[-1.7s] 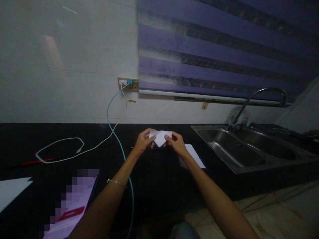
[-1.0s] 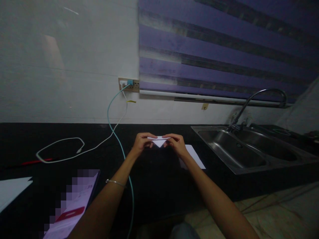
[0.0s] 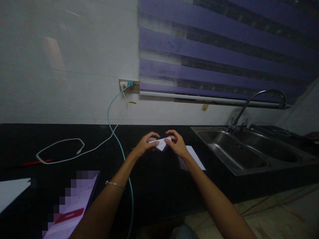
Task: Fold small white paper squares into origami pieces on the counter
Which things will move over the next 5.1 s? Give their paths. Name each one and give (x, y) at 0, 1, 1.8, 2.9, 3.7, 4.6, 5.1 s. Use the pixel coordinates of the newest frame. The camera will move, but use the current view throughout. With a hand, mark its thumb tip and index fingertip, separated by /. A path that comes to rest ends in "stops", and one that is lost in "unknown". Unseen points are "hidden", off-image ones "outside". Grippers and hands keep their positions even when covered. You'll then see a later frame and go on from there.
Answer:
left hand: (160, 142)/(160, 138) (160, 143)/(159, 149) (160, 141)/(158, 151) (164, 141)/(165, 148) (161, 147)/(163, 145) (164, 140)/(166, 144) (161, 138)/(161, 143)
right hand: (165, 140)/(166, 134) (165, 139)/(165, 141) (168, 136)/(168, 138) (166, 137)/(164, 136) (166, 141)/(165, 138) (165, 140)/(164, 141) (167, 136)/(167, 137)

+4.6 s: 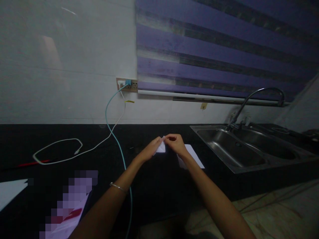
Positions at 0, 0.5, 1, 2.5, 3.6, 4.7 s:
small folded white origami paper: (161, 146) (161, 141) (162, 142) (161, 143) (157, 148) (157, 138)
left hand: (163, 138)/(165, 143) (160, 136)/(160, 142) (161, 138)/(162, 141) (160, 139)/(161, 141) (156, 136)/(157, 139) (152, 132)/(151, 137)
right hand: (164, 139)/(163, 140) (166, 135)/(166, 135) (163, 136)/(162, 133) (162, 137)/(160, 138) (158, 142)/(156, 142) (160, 142)/(161, 139)

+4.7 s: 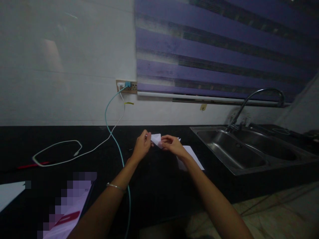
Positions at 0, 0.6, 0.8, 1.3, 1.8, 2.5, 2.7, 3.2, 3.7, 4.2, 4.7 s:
small folded white origami paper: (156, 139) (162, 135) (161, 136) (160, 138) (159, 139) (157, 142) (158, 141) (156, 144) (156, 149) (158, 144) (159, 144)
left hand: (151, 133)/(150, 138) (157, 138)/(156, 143) (159, 139)/(158, 143) (160, 140)/(160, 145) (159, 140)/(161, 141) (151, 133)/(161, 146) (153, 134)/(160, 146) (155, 133)/(162, 145) (161, 145)/(161, 148) (161, 140)/(160, 145) (161, 140)/(160, 149)
right hand: (159, 144)/(160, 141) (168, 135)/(170, 129) (167, 136)/(168, 132) (166, 138)/(165, 134) (166, 138)/(164, 133) (165, 139)/(163, 135) (165, 139)/(165, 134) (164, 140)/(162, 139) (162, 146)/(160, 144) (165, 142)/(163, 140) (163, 145)/(160, 144)

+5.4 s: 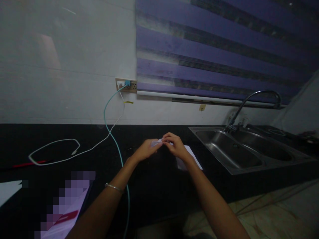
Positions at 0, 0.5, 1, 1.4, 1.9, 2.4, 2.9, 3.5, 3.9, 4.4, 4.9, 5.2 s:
small folded white origami paper: (157, 143) (154, 142) (156, 140) (156, 141) (156, 144) (158, 138) (160, 136) (159, 137) (160, 138) (160, 145) (159, 142) (159, 142)
left hand: (161, 143)/(159, 149) (160, 140)/(157, 149) (159, 137)/(156, 149) (162, 140)/(162, 148) (161, 140)/(164, 147) (153, 132)/(161, 141) (158, 138)/(157, 146) (155, 136)/(154, 144) (156, 141)/(155, 144) (164, 149)/(163, 139) unknown
right hand: (164, 142)/(161, 143) (162, 141)/(162, 140) (163, 141)/(164, 138) (163, 139)/(162, 138) (163, 139)/(163, 141) (166, 138)/(167, 136) (166, 137)/(165, 134) (165, 140)/(166, 139) (167, 140)/(167, 137) (167, 142)/(165, 141) (162, 141)/(166, 135) (161, 145)/(162, 140)

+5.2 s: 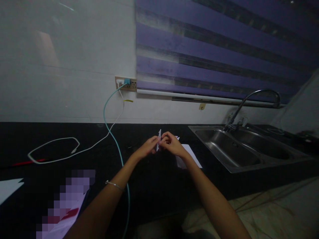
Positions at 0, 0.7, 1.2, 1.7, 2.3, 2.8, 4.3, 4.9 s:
small folded white origami paper: (159, 141) (159, 143) (160, 141) (162, 139) (162, 139) (158, 136) (158, 144) (160, 147)
left hand: (161, 139)/(163, 141) (156, 142)/(160, 135) (158, 139)/(160, 137) (160, 145)/(162, 140) (160, 141)/(160, 144) (155, 135)/(155, 141) (161, 141)/(160, 144) (163, 145)/(163, 147)
right hand: (161, 143)/(162, 139) (162, 141)/(160, 136) (164, 137)/(161, 135) (165, 140)/(162, 138) (165, 139)/(165, 143) (164, 136)/(163, 132) (161, 140)/(160, 140) (162, 140)/(162, 141)

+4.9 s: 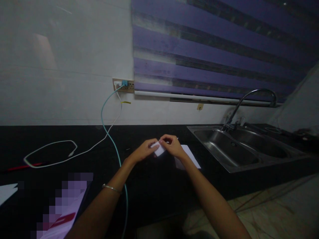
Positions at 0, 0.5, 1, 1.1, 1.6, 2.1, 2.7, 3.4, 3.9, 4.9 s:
small folded white origami paper: (159, 149) (159, 144) (162, 139) (161, 140) (157, 139) (155, 141) (156, 147) (157, 148) (158, 145) (160, 141)
left hand: (161, 146)/(161, 148) (162, 145)/(157, 157) (161, 145)/(158, 153) (161, 145)/(158, 152) (158, 140)/(156, 149) (159, 140)/(156, 149) (158, 140)/(159, 146) (159, 140)/(159, 146) (161, 144)/(159, 153) (157, 143)/(158, 137)
right hand: (160, 141)/(160, 142) (161, 138)/(161, 143) (164, 134)/(163, 139) (164, 134)/(163, 139) (161, 140)/(163, 147) (160, 142)/(162, 147) (158, 142)/(157, 138) (158, 141)/(156, 139) (160, 141)/(160, 139) (162, 140)/(160, 137)

